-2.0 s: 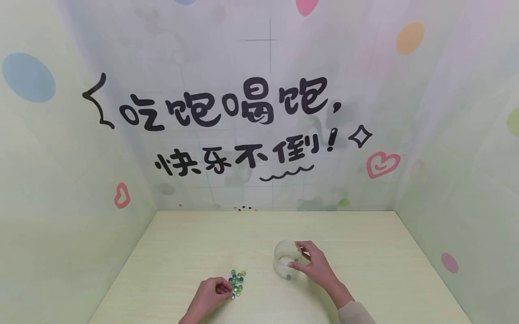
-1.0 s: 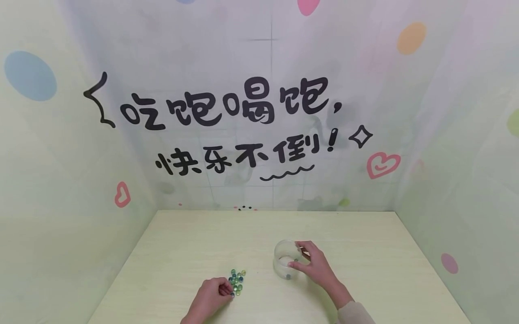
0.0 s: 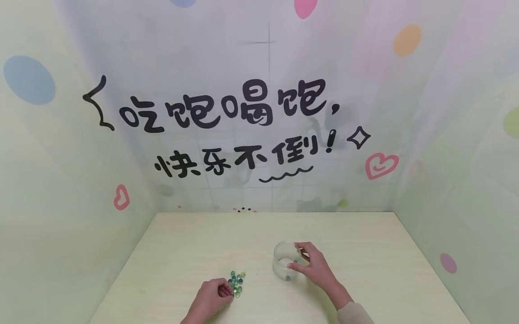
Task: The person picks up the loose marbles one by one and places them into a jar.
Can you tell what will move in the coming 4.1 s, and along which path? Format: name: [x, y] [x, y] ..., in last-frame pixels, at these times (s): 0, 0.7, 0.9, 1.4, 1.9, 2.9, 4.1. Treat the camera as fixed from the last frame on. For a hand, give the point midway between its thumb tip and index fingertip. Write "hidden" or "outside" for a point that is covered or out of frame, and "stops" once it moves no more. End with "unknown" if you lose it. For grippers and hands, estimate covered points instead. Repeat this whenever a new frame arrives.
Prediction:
dark blue-green glass marble: [233, 294] [233, 293] [233, 292] [235, 288] [238, 285] [243, 277] [253, 268]
left hand: [225, 295] [225, 293] [225, 292] [227, 289] [230, 287] [237, 279] [247, 268]

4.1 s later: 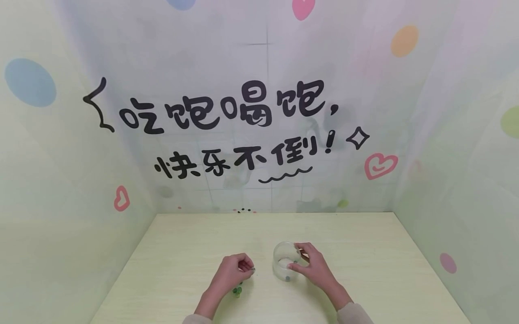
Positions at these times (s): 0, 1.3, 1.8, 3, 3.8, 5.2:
dark blue-green glass marble: [253, 269] [266, 259] [271, 255] [278, 249] [289, 259] [289, 259]
left hand: [247, 269] [260, 258] [264, 255] [272, 249] [274, 248] [258, 248]

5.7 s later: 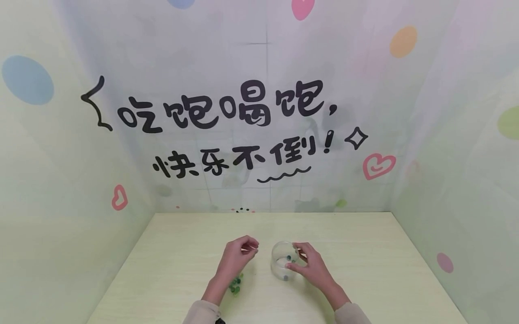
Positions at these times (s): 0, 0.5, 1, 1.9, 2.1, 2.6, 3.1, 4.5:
left hand: [251, 248] [245, 252] [235, 258] [223, 270] [222, 272] [220, 276] [220, 279] [221, 281]

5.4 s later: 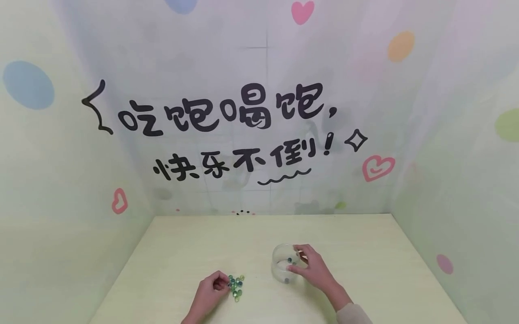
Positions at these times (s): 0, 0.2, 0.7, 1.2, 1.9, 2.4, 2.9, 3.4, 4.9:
blue glass marble: [230, 284] [230, 282] [234, 275] [245, 269] [259, 262] [266, 259] [270, 256] [275, 257] hidden
left hand: [222, 285] [223, 283] [228, 274] [239, 268] [252, 262] [260, 258] [264, 256] [268, 254] [236, 261]

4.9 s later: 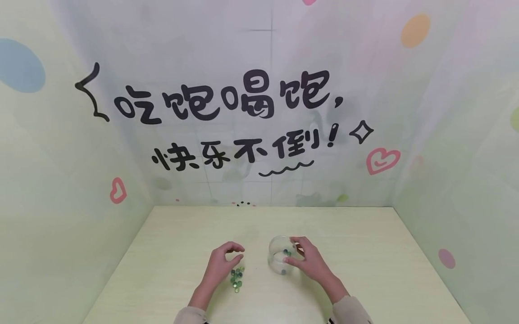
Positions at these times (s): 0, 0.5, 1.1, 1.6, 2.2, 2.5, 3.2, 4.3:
left hand: [236, 252] [229, 257] [226, 260] [223, 265] [224, 267] [224, 267] [225, 266] [223, 259]

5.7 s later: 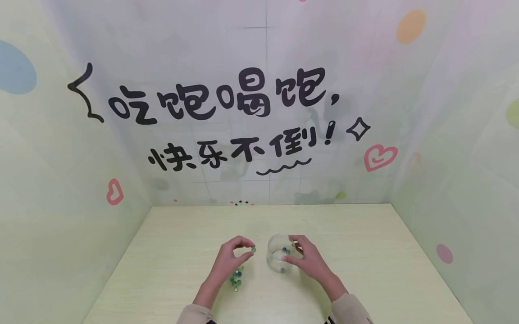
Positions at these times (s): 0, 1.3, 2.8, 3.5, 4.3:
green glass marble: [253, 249] [271, 248] [289, 249] stops
left hand: [247, 249] [265, 247] [236, 250] [229, 256] [226, 263]

